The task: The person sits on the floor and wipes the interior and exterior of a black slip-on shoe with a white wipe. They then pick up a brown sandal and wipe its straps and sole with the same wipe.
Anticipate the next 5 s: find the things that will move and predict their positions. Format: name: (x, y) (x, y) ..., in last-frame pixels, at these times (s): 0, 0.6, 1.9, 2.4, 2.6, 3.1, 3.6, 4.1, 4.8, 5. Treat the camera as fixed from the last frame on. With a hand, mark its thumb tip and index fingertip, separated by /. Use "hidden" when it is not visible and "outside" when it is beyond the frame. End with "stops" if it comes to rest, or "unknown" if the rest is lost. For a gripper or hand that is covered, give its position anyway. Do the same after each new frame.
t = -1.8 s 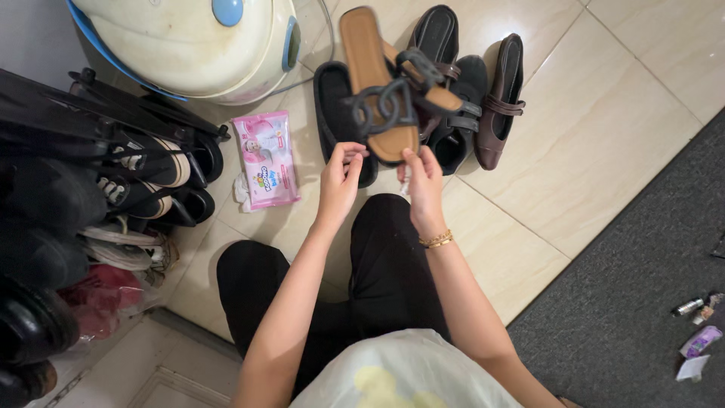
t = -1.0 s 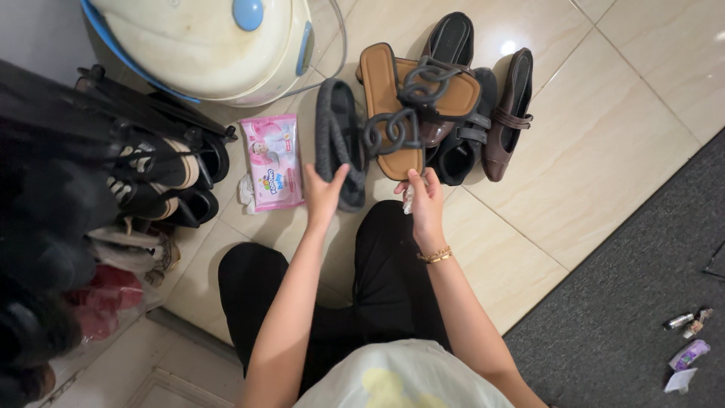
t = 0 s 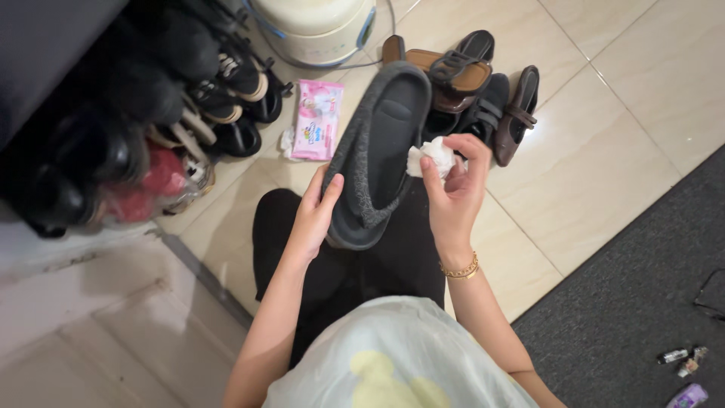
black flip-flop with patterned strap: (379, 153) (340, 207) (331, 232) (338, 233) (335, 228) (335, 225) (331, 228) (334, 208) (336, 195) (329, 172)
crumpled white wipe: (432, 158) (348, 252) (380, 180) (380, 182) (370, 191) (390, 179) (391, 180) (354, 216) (360, 205) (314, 231)
left hand: (339, 177)/(342, 161) (302, 227)/(300, 209) (290, 248)/(295, 226) (302, 248)/(300, 228) (298, 245)/(296, 225) (298, 244)/(293, 221) (299, 246)/(293, 222) (298, 232)/(294, 211) (298, 224)/(297, 210) (306, 224)/(295, 200)
right hand: (424, 158)/(447, 141) (341, 261)/(342, 247) (375, 182)/(382, 171) (380, 182)/(387, 172) (372, 196)/(374, 187) (389, 179)/(396, 179) (389, 178)/(395, 175) (359, 218)/(359, 215) (367, 210)/(366, 201) (328, 240)/(318, 229)

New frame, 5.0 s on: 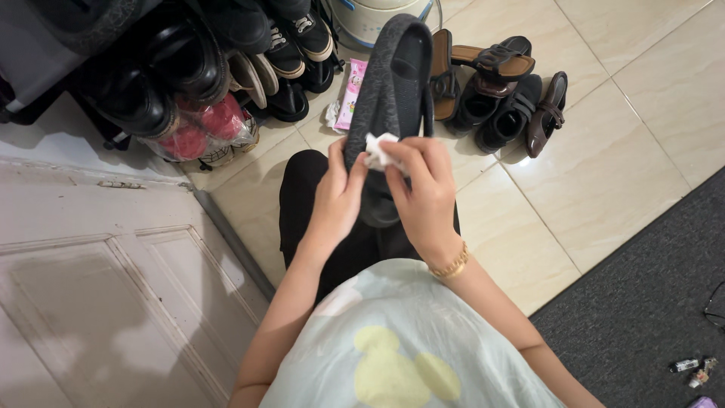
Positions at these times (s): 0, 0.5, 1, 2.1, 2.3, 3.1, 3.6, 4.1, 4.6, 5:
black flip-flop with patterned strap: (392, 108) (363, 89) (351, 84) (358, 96) (339, 92) (323, 90) (326, 88) (325, 88) (320, 89) (326, 83)
crumpled white wipe: (381, 151) (360, 161) (357, 168) (390, 129) (396, 158) (369, 193) (384, 155) (378, 160) (366, 172) (344, 168)
left hand: (363, 155)/(351, 136) (342, 146)/(335, 128) (328, 145)/(326, 124) (310, 141)/(324, 120) (295, 139)/(305, 118) (281, 133)/(292, 112) (287, 134)/(298, 114) (295, 137)/(298, 113) (295, 141)/(301, 119) (315, 141)/(313, 121)
right hand: (390, 164)/(388, 145) (369, 178)/(359, 156) (369, 185)/(353, 164) (407, 154)/(383, 122) (392, 170)/(375, 154) (388, 211)/(367, 199) (395, 182)/(366, 161) (392, 174)/(376, 154) (375, 188)/(373, 163) (361, 189)/(356, 164)

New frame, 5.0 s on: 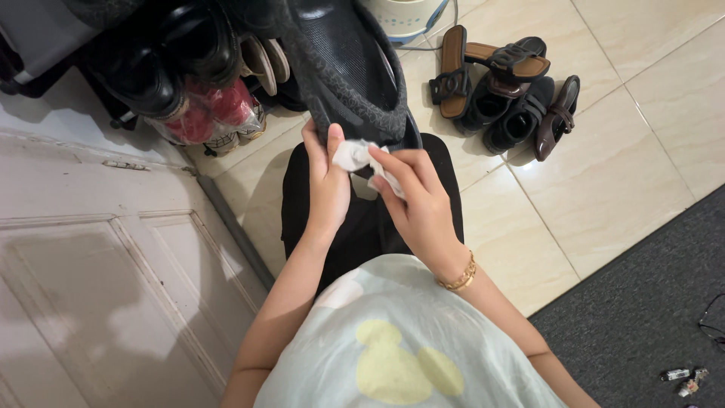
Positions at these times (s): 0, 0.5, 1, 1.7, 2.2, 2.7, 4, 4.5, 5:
black flip-flop with patterned strap: (346, 70) (349, 79) (395, 108) (408, 128) (403, 131) (386, 118) (406, 152) (408, 138) (412, 134)
crumpled white wipe: (360, 158) (434, 142) (425, 103) (458, 96) (454, 102) (396, 145) (444, 119) (386, 151) (384, 151)
left hand: (331, 129)/(329, 109) (309, 123)/(324, 102) (338, 146)/(353, 127) (346, 149)/(357, 132) (352, 144)/(364, 133) (346, 136)/(358, 131) (384, 171)/(372, 138) (392, 179)/(378, 139) (386, 181)/(376, 141)
right hand: (376, 180)/(374, 153) (442, 148)/(446, 144) (434, 128)/(434, 108) (464, 108)/(465, 98) (453, 113)/(459, 113) (394, 160)/(399, 153) (442, 113)/(452, 111) (393, 154)/(398, 145) (390, 159)/(391, 151)

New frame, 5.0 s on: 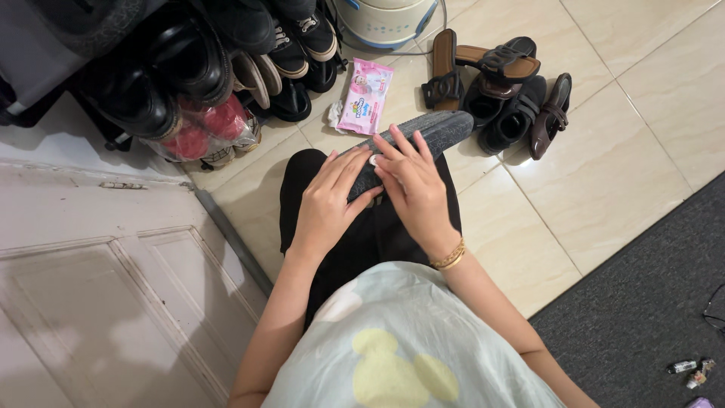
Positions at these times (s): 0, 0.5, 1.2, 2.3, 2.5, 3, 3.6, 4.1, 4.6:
black flip-flop with patterned strap: (402, 142) (395, 145) (400, 200) (407, 207) (411, 206) (417, 204) (442, 186) (436, 191) (428, 193)
crumpled white wipe: (375, 160) (371, 171) (407, 188) (453, 196) (486, 196) (452, 182) (486, 169) (475, 173) (456, 178)
left hand: (379, 189)/(367, 150) (373, 197)/(370, 154) (385, 220)/(386, 183) (375, 221)/(384, 186) (371, 222)/(382, 187) (422, 225)/(422, 180) (428, 206)/(435, 165) (427, 213)/(435, 169) (412, 211)/(425, 168)
right hand: (382, 168)/(382, 160) (377, 180)/(383, 172) (415, 192)/(415, 193) (484, 194)/(478, 199) (501, 194)/(485, 199) (473, 183)/(454, 185) (500, 170)/(486, 170) (489, 175)/(479, 173) (474, 179)/(461, 178)

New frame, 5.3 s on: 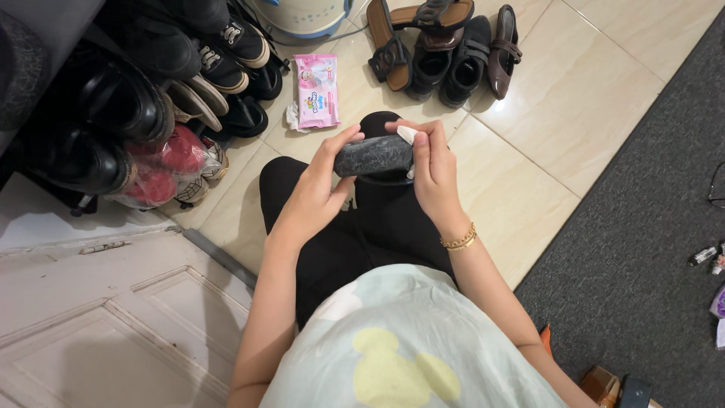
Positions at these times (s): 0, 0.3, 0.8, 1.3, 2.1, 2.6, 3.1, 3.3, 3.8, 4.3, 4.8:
black flip-flop with patterned strap: (376, 158) (378, 159) (367, 165) (368, 167) (378, 155) (367, 165) (361, 168) stops
crumpled white wipe: (407, 135) (391, 138) (367, 147) (382, 144) (357, 153) (405, 138) (412, 141) (362, 146) (400, 139) (406, 138) (424, 134)
left hand: (357, 179)/(357, 126) (379, 175)/(354, 138) (355, 182)/(339, 152) (345, 182)/(329, 157) (344, 172)/(325, 150) (338, 178)/(319, 157) (332, 178)/(313, 162) (336, 178)/(316, 161) (321, 169)/(305, 159) (320, 168)/(305, 158) (314, 169)/(299, 160)
right hand: (420, 129)/(406, 131) (405, 136)/(397, 136) (367, 155)/(379, 154) (384, 148)/(392, 147) (360, 180)/(358, 148) (406, 146)/(411, 138) (411, 153)/(415, 144) (369, 174)/(368, 160) (403, 153)/(406, 129) (411, 148)/(410, 127) (432, 142)/(428, 130)

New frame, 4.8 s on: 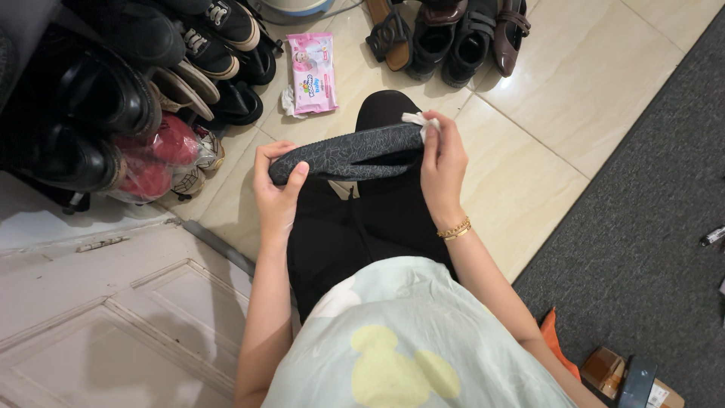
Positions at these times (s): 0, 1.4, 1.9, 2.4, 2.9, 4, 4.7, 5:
black flip-flop with patterned strap: (353, 154) (347, 160) (369, 150) (410, 153) (383, 160) (390, 152) (408, 141) (402, 146)
crumpled white wipe: (420, 121) (386, 140) (456, 113) (463, 111) (393, 142) (414, 112) (441, 93) (441, 105)
left hand: (306, 163)/(290, 153) (298, 167)/(284, 160) (300, 166)/(298, 157) (379, 167)/(379, 138) (390, 171)/(375, 129) (385, 172)/(366, 130) (393, 172)/(378, 127) (391, 167)/(365, 105)
right hand: (428, 130)/(424, 117) (395, 141)/(378, 129) (456, 112)/(446, 104) (466, 112)/(459, 104) (406, 150)/(396, 128) (436, 108)/(418, 92) (463, 92)/(440, 91) (456, 105)/(444, 100)

